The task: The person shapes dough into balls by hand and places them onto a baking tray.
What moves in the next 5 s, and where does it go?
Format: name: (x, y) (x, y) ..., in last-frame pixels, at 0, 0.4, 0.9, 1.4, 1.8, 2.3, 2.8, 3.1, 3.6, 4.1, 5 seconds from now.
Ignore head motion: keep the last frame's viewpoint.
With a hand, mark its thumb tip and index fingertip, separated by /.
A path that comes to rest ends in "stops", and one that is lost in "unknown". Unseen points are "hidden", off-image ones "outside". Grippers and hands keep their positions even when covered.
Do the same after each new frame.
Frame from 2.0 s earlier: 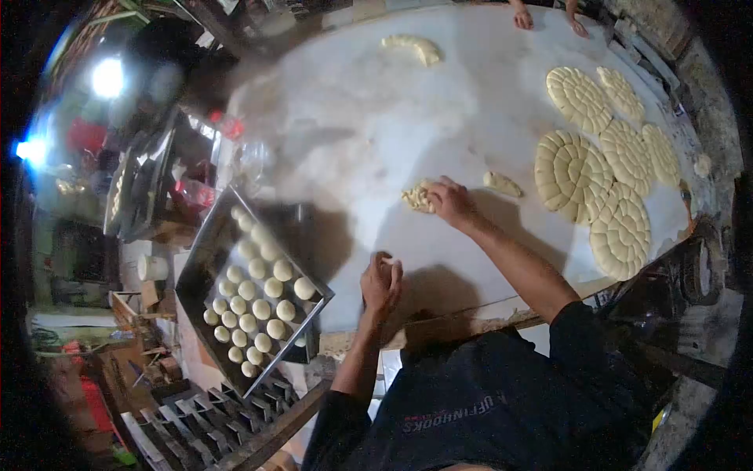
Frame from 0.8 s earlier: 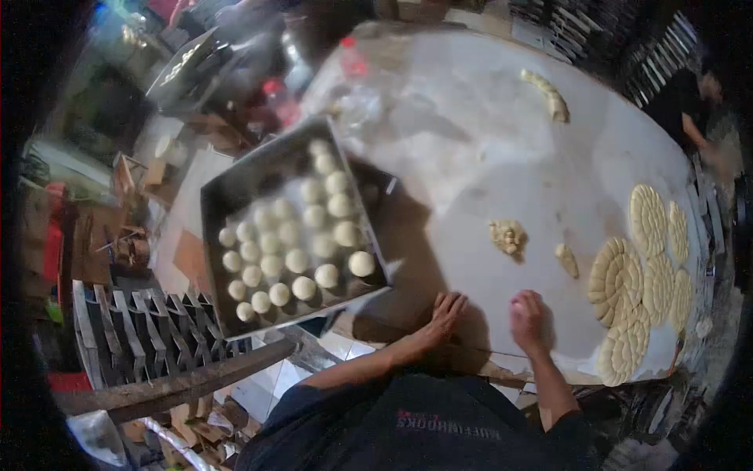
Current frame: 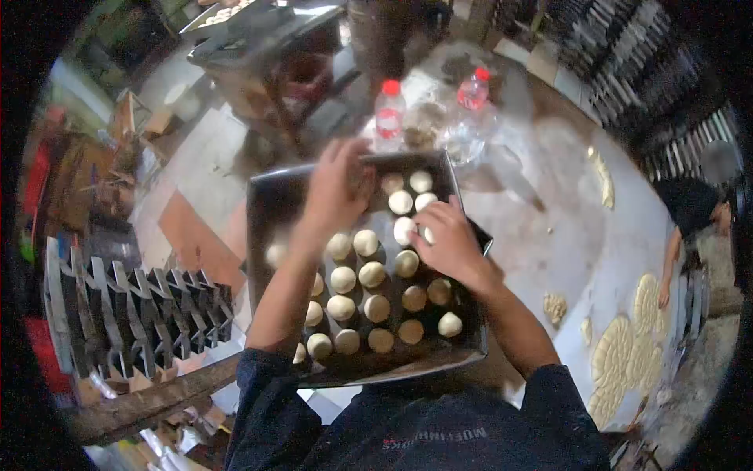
curved scored dough strip: (604, 177) (604, 177) (604, 177) (590, 175) (615, 195) (599, 169) stops
crescent dough piece: hidden hidden hidden hidden hidden (534, 336) (592, 274) (530, 278) stops
dough ball: hidden hidden hidden hidden hidden (500, 386) (439, 460) (456, 416) (591, 393) (578, 373) hidden
left hand: (369, 171)/(372, 140) (600, 260)/(615, 233) (596, 190)/(589, 183) (588, 215)/(576, 211) (591, 289)/(585, 290) (502, 417)/(493, 407) (441, 458)/(438, 454) (449, 427)/(450, 417) (530, 397)/(520, 390) (498, 340)/(483, 342) (489, 341)/(485, 330)
right hand: (420, 230)/(425, 217) (573, 329)/(576, 331) (562, 383)/(565, 383) (577, 372)/(578, 375) (581, 373)/(575, 374) (537, 351)/(510, 341) (608, 302)/(594, 297) (491, 404)/(457, 413) (581, 394)/(595, 380) (583, 374)/(591, 362) (559, 366)/(562, 364)

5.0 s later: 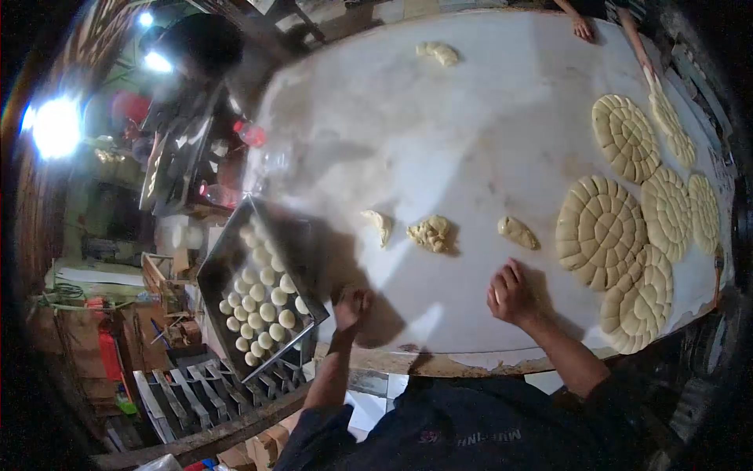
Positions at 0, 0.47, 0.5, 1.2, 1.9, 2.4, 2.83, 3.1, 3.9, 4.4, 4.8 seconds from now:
left hand: (380, 301)/(372, 293) (369, 286)/(364, 277) (372, 279)/(366, 272) (235, 274)/(225, 258) (256, 210)/(249, 185) (433, 87)/(436, 82) (447, 55)/(438, 55) (440, 109)/(430, 109) (393, 330)/(388, 323) (419, 314)/(414, 305) (414, 291)/(410, 282)
right hand: (490, 295)/(493, 291) (487, 268)/(489, 263) (483, 263)/(485, 259) (272, 276)/(269, 260) (381, 233)/(377, 218) (521, 321)/(520, 314) (519, 317)/(522, 307) (532, 293)/(536, 285) (486, 321)/(495, 315) (455, 334)/(460, 326) (460, 301)/(463, 295)

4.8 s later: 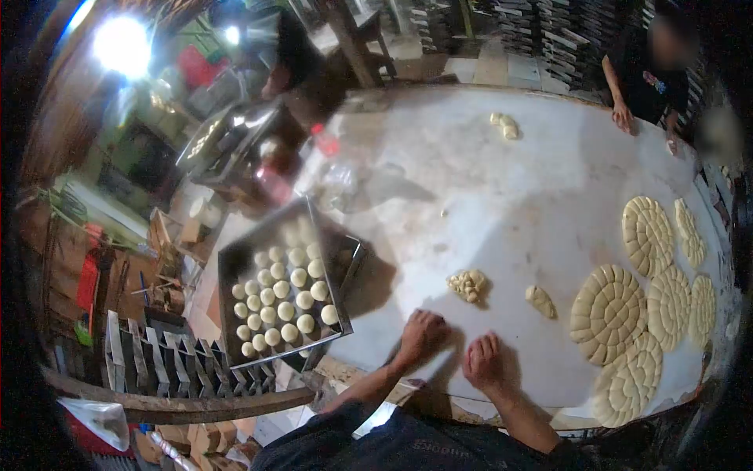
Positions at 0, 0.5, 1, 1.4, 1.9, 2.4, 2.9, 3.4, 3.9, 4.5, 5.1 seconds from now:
curved scored dough strip: (505, 125) (505, 125) (505, 125) (505, 125) (505, 125) (529, 245) (506, 296) stops
crescent dough piece: hidden (479, 339) (310, 268) (290, 249) hidden hidden hidden hidden hidden hidden hidden
dough ball: hidden hidden hidden hidden hidden hidden (408, 355) (445, 362) hidden hidden (512, 353)
left hand: (440, 331)/(439, 322) (415, 331)/(416, 319) (259, 250)/(255, 234) (253, 245)/(244, 223) (514, 235)/(524, 210) (547, 253)/(534, 249) (417, 358)/(414, 350) (389, 345)/(376, 334) (413, 327)/(408, 313) (438, 313)/(436, 305) (410, 331)/(413, 320)
right hand: (479, 349)/(483, 344) (474, 331)/(479, 330) (309, 267)/(312, 252) (288, 250)/(288, 239) (510, 367)/(516, 366) (540, 349)/(549, 340) (486, 332)/(495, 316) (442, 365)/(464, 355) (533, 369)/(542, 366) (518, 336)/(522, 332) (508, 343)/(511, 341)

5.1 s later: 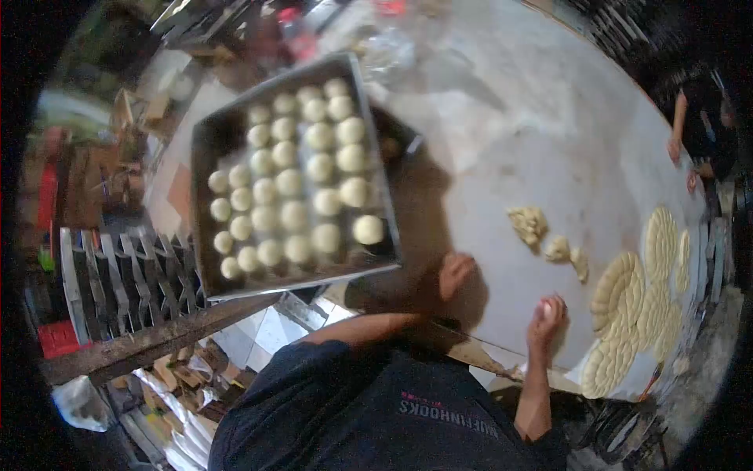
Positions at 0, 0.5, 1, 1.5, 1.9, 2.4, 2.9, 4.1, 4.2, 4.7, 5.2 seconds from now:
short oblong dough piece: (580, 264) (580, 264) (580, 264) (576, 270) (556, 353) hidden hidden (210, 133) (206, 126) hidden hidden
dough ball: (548, 310) (290, 166) hidden hidden hidden hidden hidden hidden hidden hidden hidden
left hand: (457, 263)/(462, 249) (216, 163)/(218, 145) (206, 168)/(203, 136) (564, 244)/(581, 224) (524, 294)/(524, 287) (500, 292)/(505, 282) (495, 278)/(496, 269) (226, 145)/(225, 129) (225, 145)/(223, 129) (226, 128)/(221, 107) (592, 276)/(590, 243)
right hand: (547, 298)/(549, 297) (286, 175)/(290, 144) (393, 141)/(395, 128) (574, 266)/(577, 261) (555, 346)/(560, 343) (519, 332)/(525, 326) (534, 317)/(539, 313) (205, 140)/(200, 117) (209, 139)/(208, 122) (523, 200)/(540, 194) (557, 272)/(563, 256)

